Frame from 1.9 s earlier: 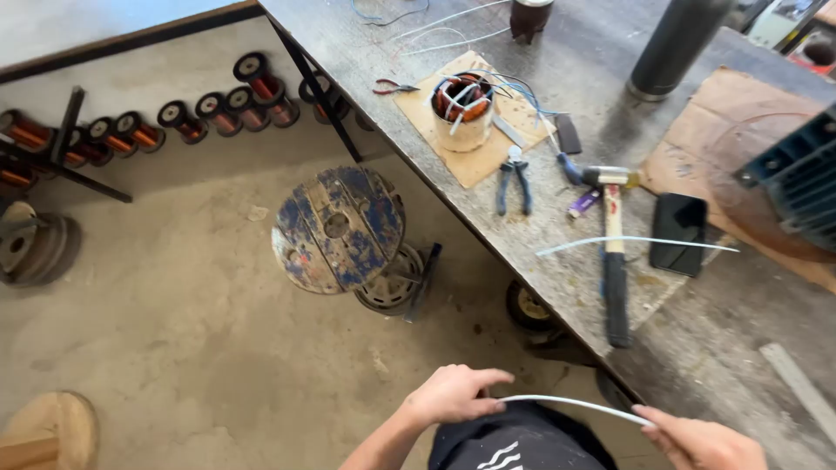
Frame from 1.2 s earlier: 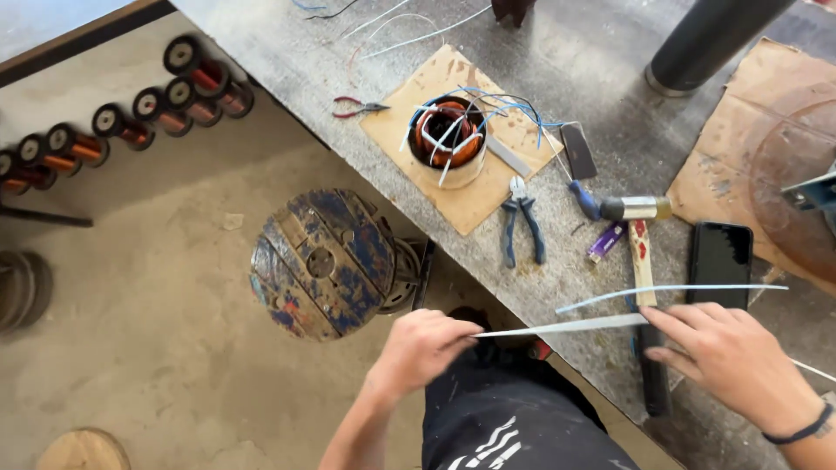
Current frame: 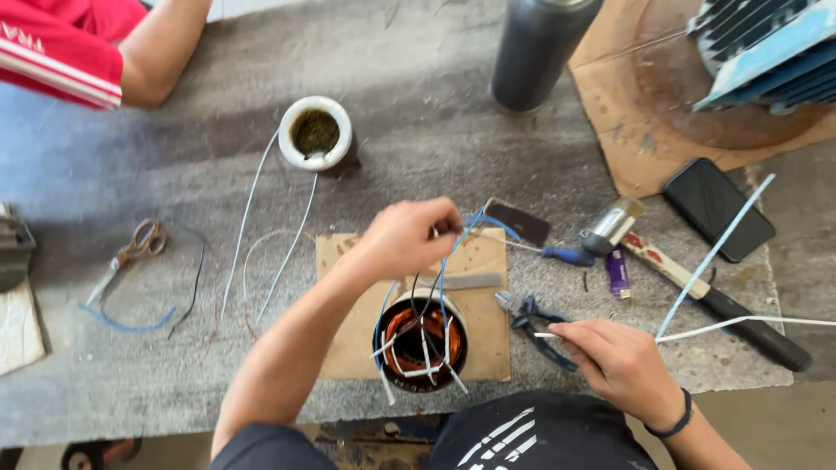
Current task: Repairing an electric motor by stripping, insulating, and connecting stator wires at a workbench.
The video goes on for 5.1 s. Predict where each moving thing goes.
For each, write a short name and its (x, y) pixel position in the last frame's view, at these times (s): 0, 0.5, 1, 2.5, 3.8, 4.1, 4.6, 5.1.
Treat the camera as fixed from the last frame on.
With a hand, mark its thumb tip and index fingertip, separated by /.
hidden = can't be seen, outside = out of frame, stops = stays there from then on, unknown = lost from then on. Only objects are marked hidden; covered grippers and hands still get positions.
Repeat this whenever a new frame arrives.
long white insulating sleeve: (718, 325) (788, 348) outside (740, 381) (705, 333) (693, 326) (698, 314) (787, 318)
black stator lead wire: (438, 268) (517, 271) (591, 330) (556, 323) (543, 320) (539, 312) (550, 325) (538, 295)
left hand: (449, 239)/(456, 230) (540, 279)/(552, 264) (577, 339)/(594, 323) (503, 323)/(517, 329) (502, 315)/(506, 328) (505, 318)/(517, 328) (537, 329)/(552, 319) (512, 308)/(526, 299)
right hand: (567, 345)/(554, 331) (605, 320)/(596, 309) (632, 344)/(633, 333) (579, 327)/(584, 323) (564, 325)/(563, 317) (551, 314)/(549, 306) (563, 324)/(565, 318) (644, 281)/(642, 269)

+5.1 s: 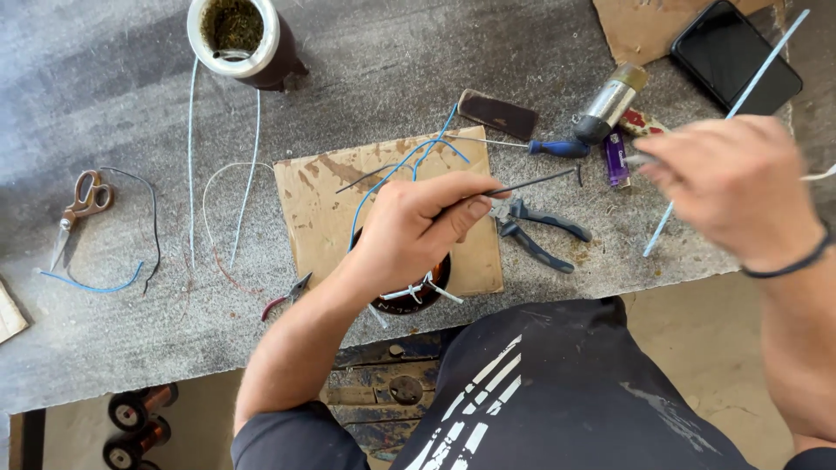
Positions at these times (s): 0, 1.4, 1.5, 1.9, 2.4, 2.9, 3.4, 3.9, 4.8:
long white insulating sleeve: (813, 176) (631, 190) stops
motor stator with copper windings: (405, 272) (392, 255) (390, 255) (381, 254) (380, 256) (388, 260) stops
black stator lead wire: (516, 187) (497, 163) (493, 172) (468, 198) (451, 179) (443, 214) (441, 188) (437, 188) (397, 191)
left hand: (486, 205)/(502, 193) (444, 230)/(445, 228) (440, 229)/(442, 229) (431, 221)/(423, 194) (442, 286)/(408, 252) (441, 295)/(429, 281) (430, 295)/(434, 280) stops
right hand: (642, 162)/(641, 148) (537, 66)/(551, 107) outside/(610, 8) (485, 188)/(476, 175) (446, 221)/(434, 202) (427, 234)/(433, 204) (430, 234)/(426, 203) (434, 231)/(420, 174) (408, 228)/(389, 190)

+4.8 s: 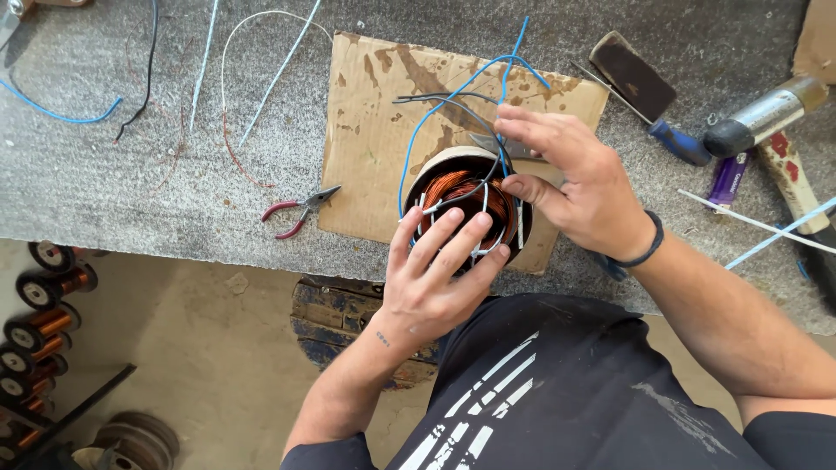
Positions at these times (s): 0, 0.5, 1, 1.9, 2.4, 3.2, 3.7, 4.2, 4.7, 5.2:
long white insulating sleeve: (771, 228) outside (674, 225) (716, 157) (695, 110) (704, 98) (713, 107) (726, 100) outside outside
left hand: (496, 259)/(505, 251) (500, 268)/(510, 250) (506, 282)/(509, 257) (495, 264)/(503, 258) (501, 251)/(491, 257) (503, 251)/(494, 255) (506, 252)/(495, 255) (506, 253)/(497, 256) (584, 336)/(569, 303) (670, 317)/(675, 305)
right hand: (502, 183)/(498, 127) (675, 170)/(677, 161) (685, 241)/(688, 215) (544, 222)/(517, 231) (540, 191)/(535, 184) (525, 144)/(530, 133) (529, 140)/(540, 130) (541, 137)/(561, 126) (653, 230)/(655, 232) (715, 323)/(711, 315)

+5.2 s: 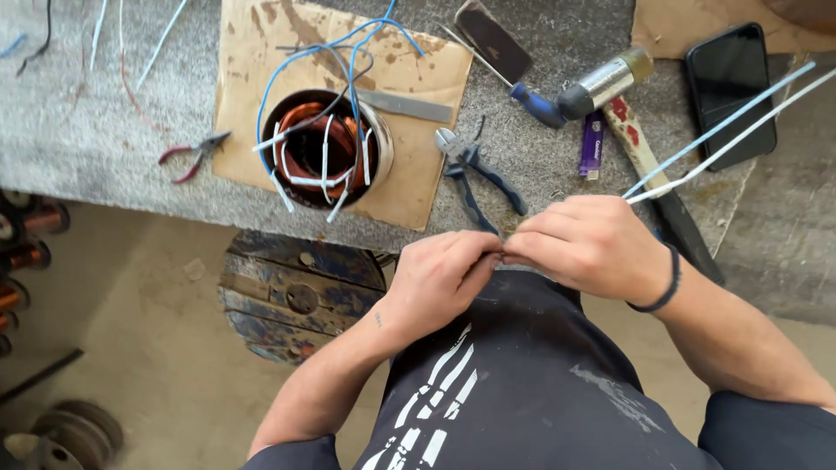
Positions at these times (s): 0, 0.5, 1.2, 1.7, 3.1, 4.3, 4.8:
long white insulating sleeve: (692, 174) (568, 112) (598, 123) (625, 141) (588, 102) stops
short white sleeve piece: hidden hidden hidden hidden (470, 238) (412, 251) (433, 248)
blue-handled cutting pliers: (473, 174) (469, 160) (558, 230) (550, 255) (544, 209) (550, 221) (550, 221)
black stator lead wire: (342, 72) (342, 72) (342, 72) (342, 72) (342, 72) (342, 72) (362, 71)
left hand: (495, 255)/(500, 244) (462, 239)/(468, 239) (476, 238)/(485, 239) (498, 236)/(502, 236) (466, 243)/(470, 228) (386, 258)/(392, 242) (274, 41)/(296, 19)
right hand: (508, 246)/(513, 244) (469, 238)/(490, 163) (575, 280)/(555, 220) (549, 286)/(534, 235) (540, 233)/(532, 186) (432, 255)/(432, 246) (465, 250)/(463, 241)

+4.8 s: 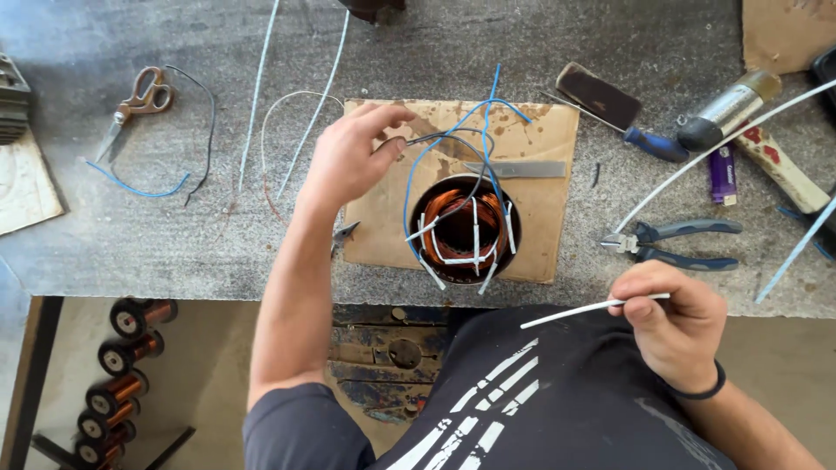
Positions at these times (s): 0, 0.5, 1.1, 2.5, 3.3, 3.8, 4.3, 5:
short white sleeve piece: (594, 307) (607, 303) (645, 272) outside outside outside (818, 216) (769, 259)
black stator lead wire: (473, 149) (502, 143) (590, 211) (587, 265) (583, 268) (541, 276) (531, 279) (681, 284)
left hand: (398, 142)/(414, 120) (427, 110)/(428, 108) (549, 165)/(565, 151) (779, 229)/(812, 199) (788, 227)/(788, 210) (667, 245)/(700, 234) (663, 254)/(677, 260) (660, 273)/(668, 272)
right hand: (635, 306)/(624, 295) (652, 290)/(630, 286) (653, 266)/(646, 239) outside outside outside (747, 237)/(734, 235) (720, 280)/(700, 277)

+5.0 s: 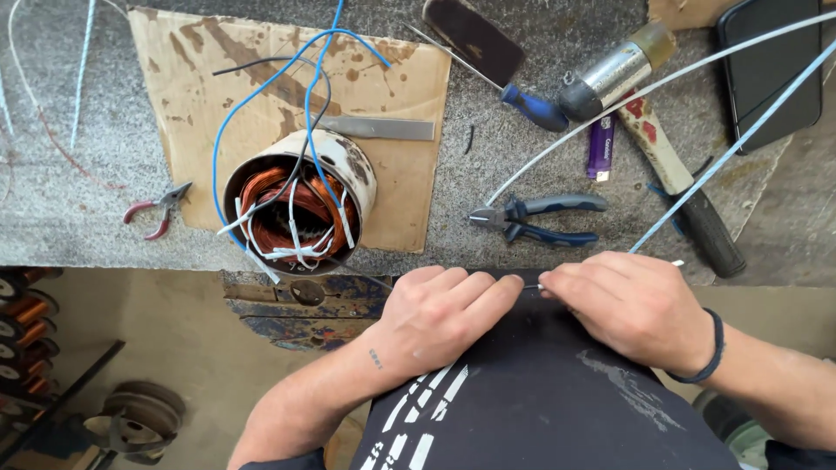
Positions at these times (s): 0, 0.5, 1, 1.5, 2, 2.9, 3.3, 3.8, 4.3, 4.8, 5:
short white sleeve piece: (611, 274) (597, 275) (587, 274) (584, 273) (588, 276) (574, 271) (532, 252) (524, 248) (593, 242) (676, 234) (714, 230)
black stator lead wire: (530, 287) (524, 287) (506, 286) (508, 290) (513, 289) (530, 277) (483, 272) (459, 258) stops
left hand: (503, 287)/(513, 283) (505, 287)/(505, 290) (499, 294)/(478, 292) (483, 291)/(482, 301) (489, 287)/(485, 298) (504, 291)/(503, 268) (461, 287)/(460, 263) (429, 285)/(424, 285) (427, 286)/(413, 289) (427, 284)/(400, 295) (425, 286)/(406, 290)
right hand: (563, 292)/(548, 283) (546, 293)/(537, 283) (536, 292)/(531, 275) (537, 292)/(523, 277) (525, 290)/(517, 271) (538, 314)/(534, 267) (489, 279)/(486, 264) (489, 231)/(487, 232) (588, 277)/(574, 261) (506, 238)/(494, 252) (520, 243)/(515, 246)

